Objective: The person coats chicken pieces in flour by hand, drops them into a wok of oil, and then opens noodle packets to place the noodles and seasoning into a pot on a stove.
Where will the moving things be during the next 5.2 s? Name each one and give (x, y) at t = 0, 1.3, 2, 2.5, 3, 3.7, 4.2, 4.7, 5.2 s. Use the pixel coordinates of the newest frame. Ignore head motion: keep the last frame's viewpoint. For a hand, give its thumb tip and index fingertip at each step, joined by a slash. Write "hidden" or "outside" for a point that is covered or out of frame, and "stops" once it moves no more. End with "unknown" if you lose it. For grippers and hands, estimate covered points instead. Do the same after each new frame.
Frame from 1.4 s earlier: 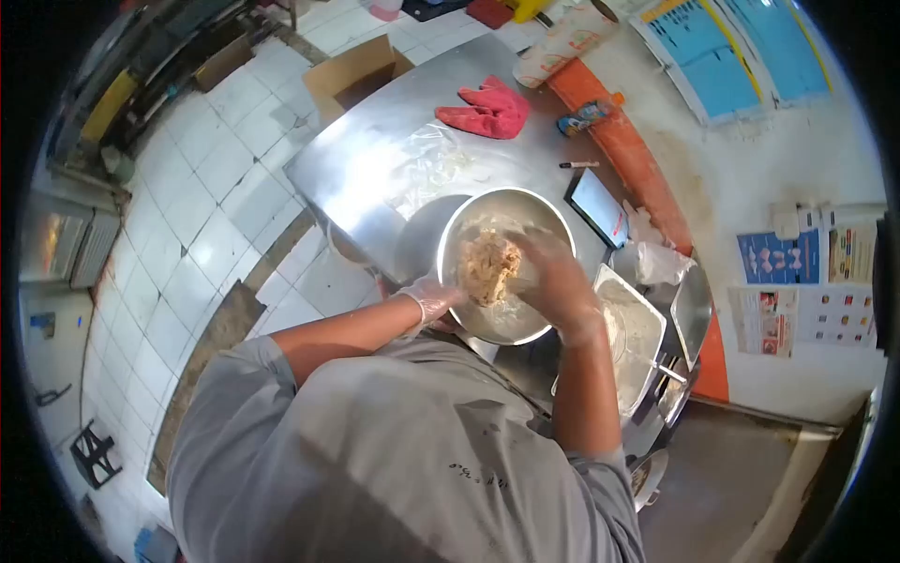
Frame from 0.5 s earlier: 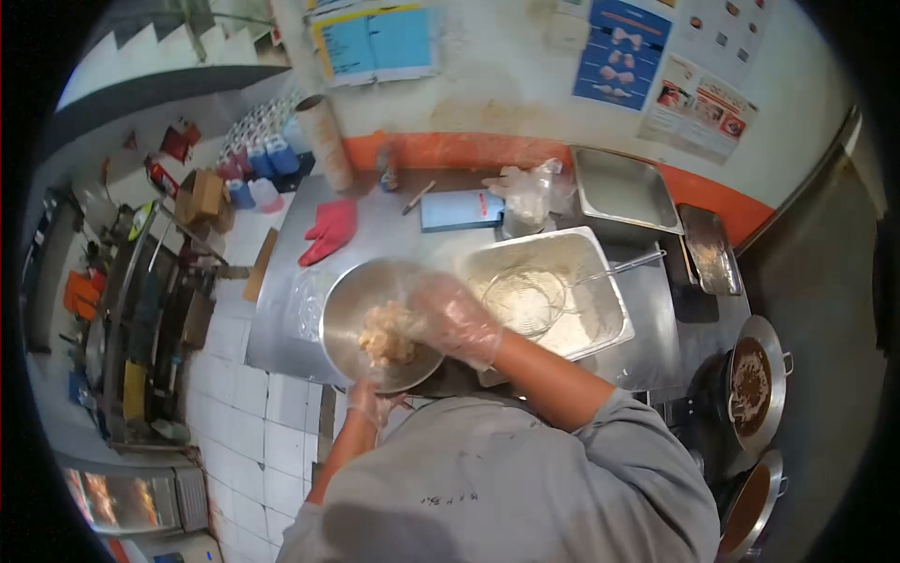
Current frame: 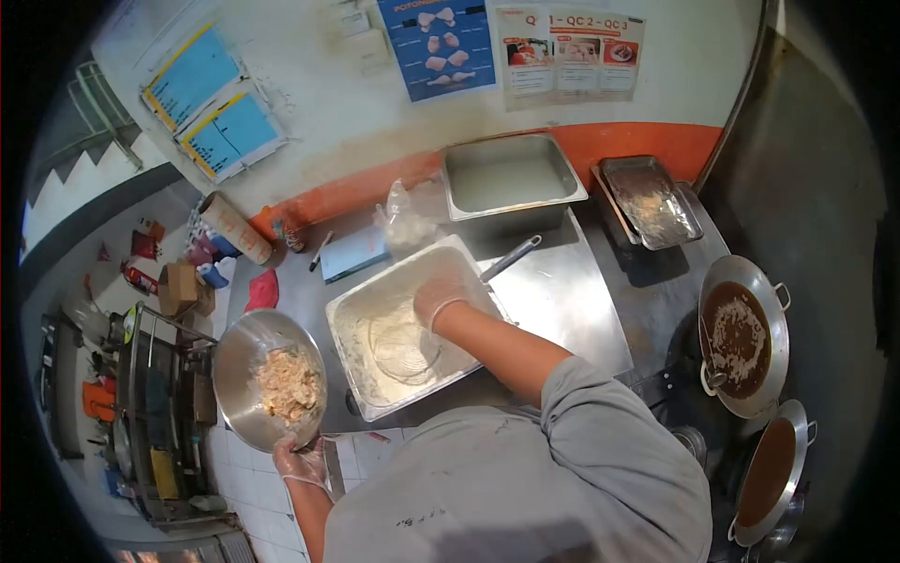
round steel mixing bowl: (270, 380) (361, 302) (321, 287) (270, 353) (299, 361) stops
heap of chicken pieces: (287, 384) (344, 322) (418, 324) (418, 324) (418, 324) (418, 324) (407, 327) (417, 329) (419, 332)
wire strainer with handle: (404, 342) (653, 205) (646, 202) stops
left hand: (288, 435)/(288, 418) (327, 365)/(294, 329) (292, 349)/(284, 340) (285, 411)/(289, 406) (297, 404)/(309, 410) (416, 385)/(404, 378) (425, 373)/(420, 358) (404, 325)/(379, 324) (399, 370)/(371, 339)
right hand: (430, 298)/(434, 298) (660, 236)/(664, 237) (649, 192)/(660, 197) (463, 318)/(448, 299) (470, 343)/(469, 333) (446, 372)/(441, 353) (414, 356)/(408, 345) (405, 332)/(421, 302) (449, 355)/(450, 325)

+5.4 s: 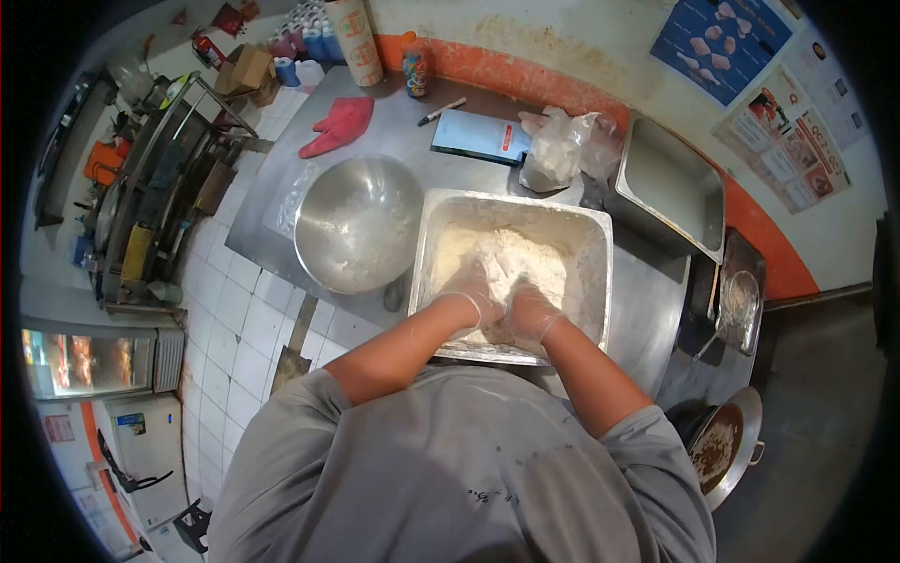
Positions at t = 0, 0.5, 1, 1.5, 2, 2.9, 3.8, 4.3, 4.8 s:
left hand: (494, 306)/(480, 258) (482, 335)/(465, 317) (496, 297)/(476, 266) (524, 271)/(519, 233) (492, 269)/(463, 243) (511, 298)/(498, 265) (498, 330)/(494, 278) (502, 286)/(477, 233) (490, 256)/(475, 245)
right hand: (500, 324)/(516, 280) (528, 341)/(534, 342) (513, 298)/(514, 277) (507, 291)/(523, 248) (523, 283)/(540, 260) (507, 325)/(515, 280) (501, 335)/(507, 311) (531, 295)/(539, 259) (527, 276)/(559, 249)

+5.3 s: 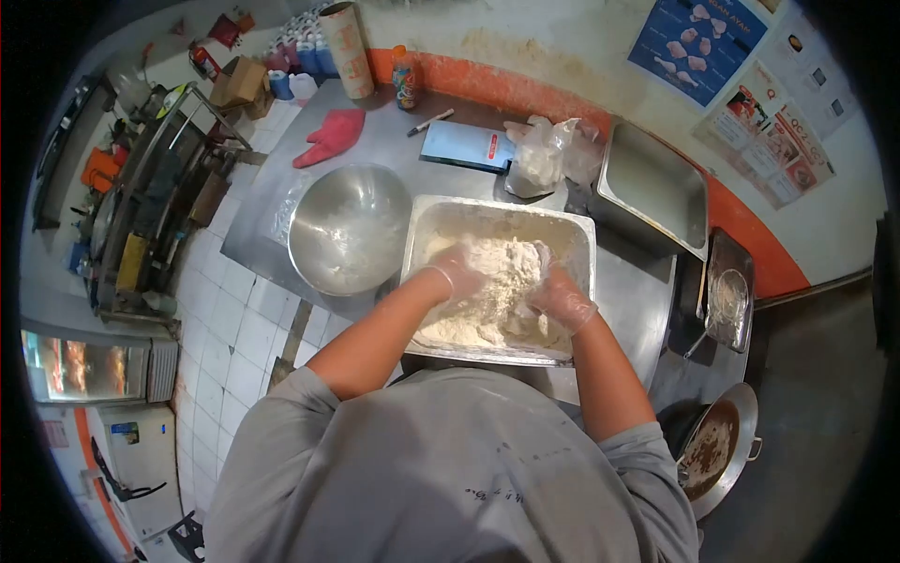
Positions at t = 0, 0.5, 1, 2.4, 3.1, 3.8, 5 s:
left hand: (493, 283)/(466, 249) (498, 306)/(491, 272) (493, 284)/(478, 261) (499, 290)/(482, 230) (470, 291)/(463, 255) (476, 305)/(472, 256) (484, 274)/(472, 252)
right hand: (521, 292)/(531, 250) (491, 317)/(501, 265) (492, 294)/(507, 255) (508, 290)/(522, 250) (518, 277)/(530, 254) (517, 302)/(537, 256) (510, 301)/(513, 264)

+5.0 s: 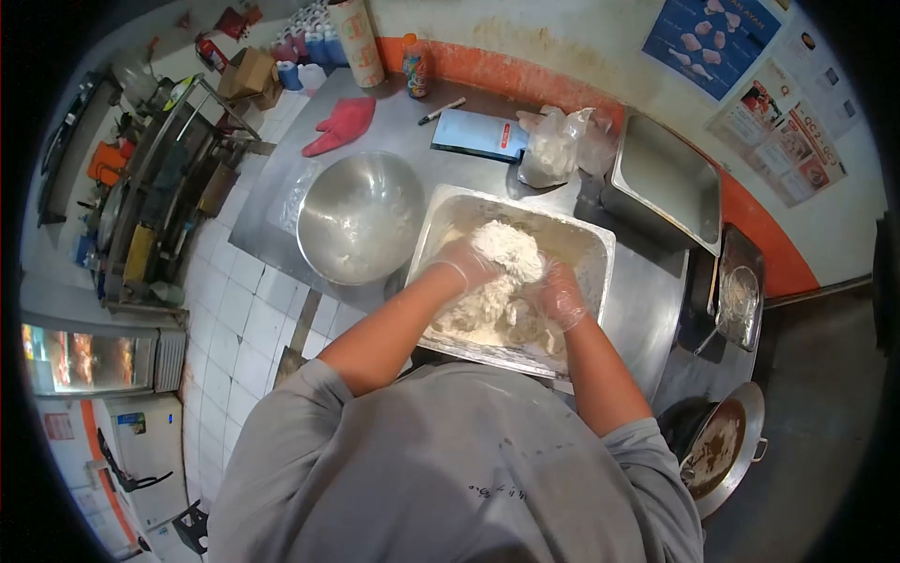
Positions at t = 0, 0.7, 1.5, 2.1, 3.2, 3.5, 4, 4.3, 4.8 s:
heap of chicken pieces: (508, 255) (503, 279) (504, 262) (515, 241) (511, 256) (525, 267) (510, 278) (502, 279) (510, 264)
left hand: (496, 265)/(484, 242) (503, 323)/(493, 280) (484, 258)/(491, 237) (514, 245)/(509, 224) (516, 279)/(514, 254) (504, 274)/(500, 254) (470, 302)/(480, 266) (486, 317)/(499, 268) (492, 269)/(486, 237)
right hand: (522, 292)/(526, 254) (498, 322)/(505, 278) (527, 285)/(532, 267) (532, 309)/(529, 304) (500, 286)/(522, 251) (530, 287)/(541, 268) (525, 326)/(532, 314) (490, 313)/(495, 275) (532, 292)/(556, 259)

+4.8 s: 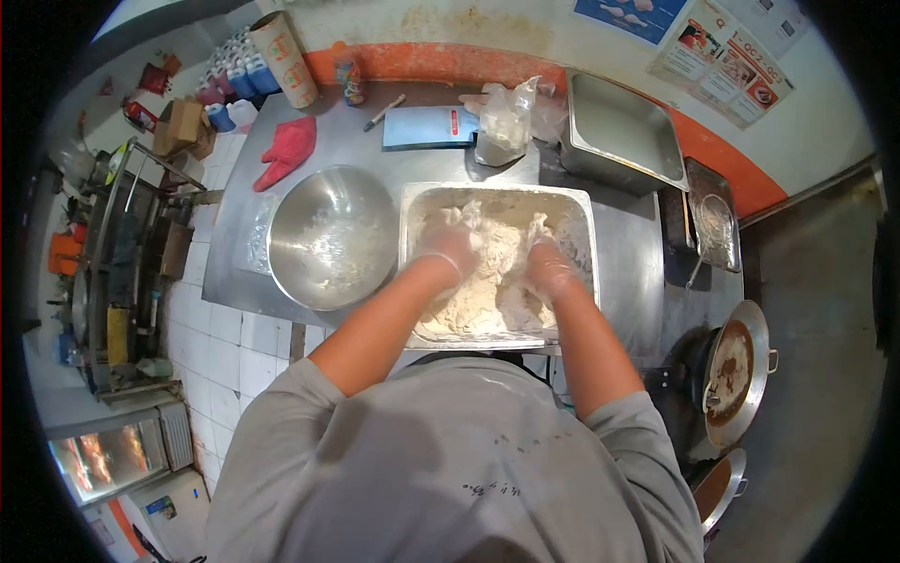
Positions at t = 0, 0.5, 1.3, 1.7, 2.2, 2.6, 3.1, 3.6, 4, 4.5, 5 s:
left hand: (478, 255)/(462, 226) (493, 271)/(477, 239) (483, 321)/(489, 252) (473, 242)/(469, 233) (502, 272)/(501, 243) (475, 264)/(467, 237) (485, 329)/(486, 267) (487, 259)/(462, 244) (478, 288)/(468, 229) (484, 264)/(464, 241) (472, 332)/(476, 271)
right hand: (520, 268)/(535, 230) (502, 275)/(503, 240) (485, 303)/(489, 268) (523, 254)/(525, 232) (477, 265)/(483, 242) (521, 276)/(526, 248) (489, 330)/(498, 289) (515, 267)/(510, 249) (512, 281)/(517, 243) (524, 281)/(524, 255) (498, 335)/(503, 291)

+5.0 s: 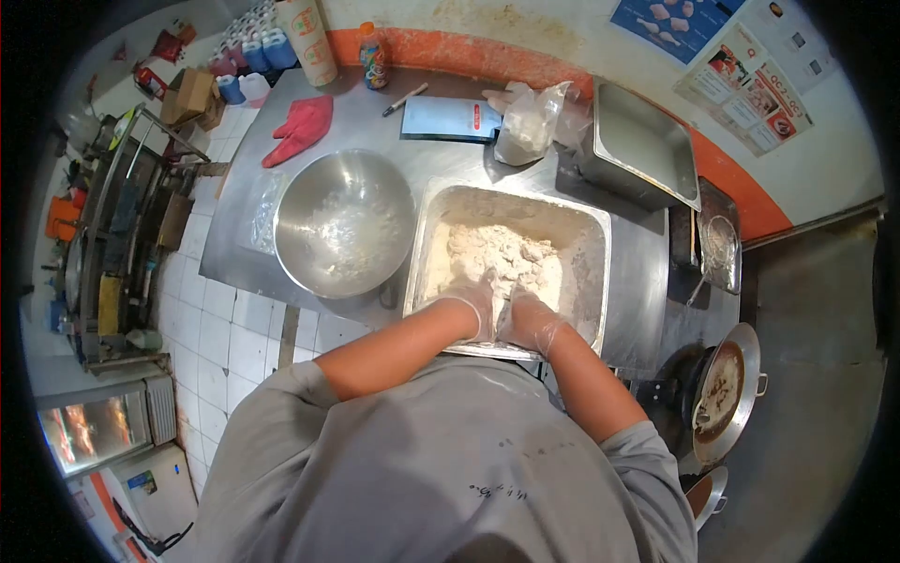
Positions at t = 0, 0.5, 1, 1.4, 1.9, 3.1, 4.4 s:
heap of chicken pieces: (505, 260) (520, 252) (502, 249) (485, 250) (519, 269) (504, 261) (522, 265)
left hand: (480, 332)/(488, 271) (502, 272)/(476, 245) (501, 269)/(517, 250) (468, 248)/(487, 222) (500, 326)/(520, 283) (503, 290)/(508, 232) (520, 283)/(508, 253)
right hand: (504, 337)/(512, 293) (540, 280)/(542, 260) (496, 267)/(502, 247) (505, 276)/(508, 264) (491, 320)/(493, 298) (491, 276)/(493, 244) (536, 287)/(540, 267)

